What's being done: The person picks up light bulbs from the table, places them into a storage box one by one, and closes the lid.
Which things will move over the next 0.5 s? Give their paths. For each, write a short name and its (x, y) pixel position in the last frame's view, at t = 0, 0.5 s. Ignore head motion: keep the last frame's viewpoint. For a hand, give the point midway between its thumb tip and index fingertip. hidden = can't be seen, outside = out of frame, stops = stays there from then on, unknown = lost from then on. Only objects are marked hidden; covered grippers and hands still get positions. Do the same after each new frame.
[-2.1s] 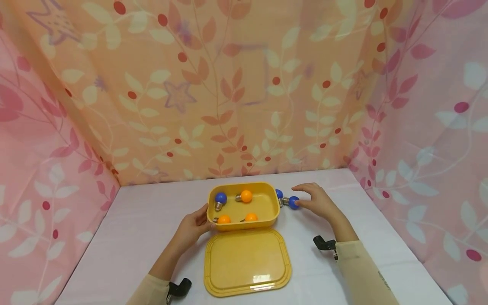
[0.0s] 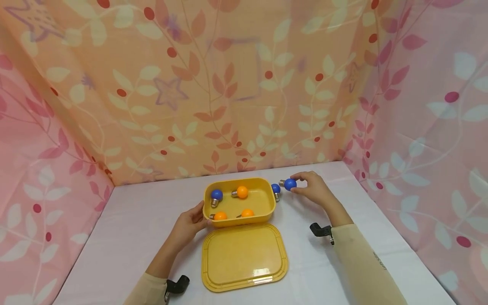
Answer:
blue light bulb: (289, 184) (275, 174)
right hand: (290, 185) (275, 174)

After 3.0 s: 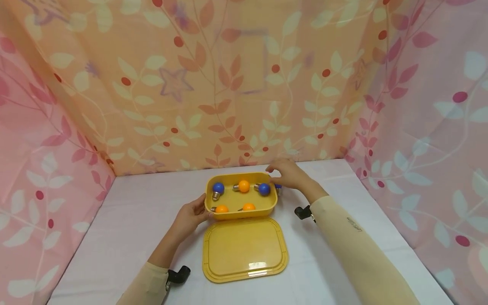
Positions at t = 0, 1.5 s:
blue light bulb: (278, 186) (284, 174)
right hand: (267, 178) (281, 173)

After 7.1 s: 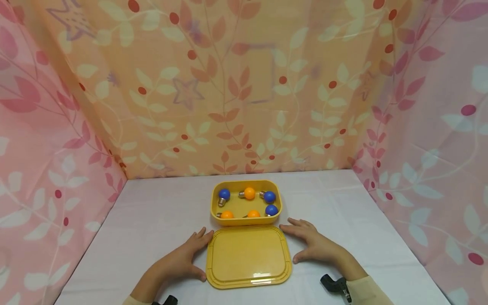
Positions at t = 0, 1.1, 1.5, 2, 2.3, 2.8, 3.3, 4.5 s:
yellow plastic box lid: (249, 256) (249, 248) (249, 237) (248, 203) (249, 187) (250, 187) (252, 193) (251, 198)
left hand: (209, 255) (207, 245) (205, 232) (205, 212) (207, 202) (209, 201) (208, 207) (210, 207)
right hand: (285, 245) (288, 239) (288, 233) (288, 213) (290, 197) (291, 193) (293, 199) (291, 203)

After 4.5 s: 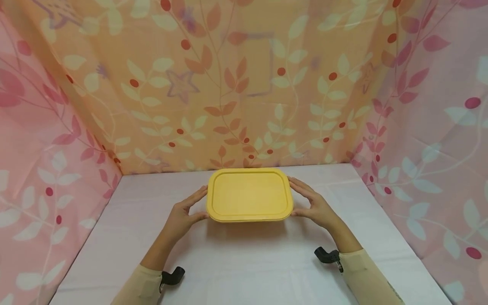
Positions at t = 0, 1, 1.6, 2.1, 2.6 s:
right hand: (290, 199) (279, 191) (277, 196) stops

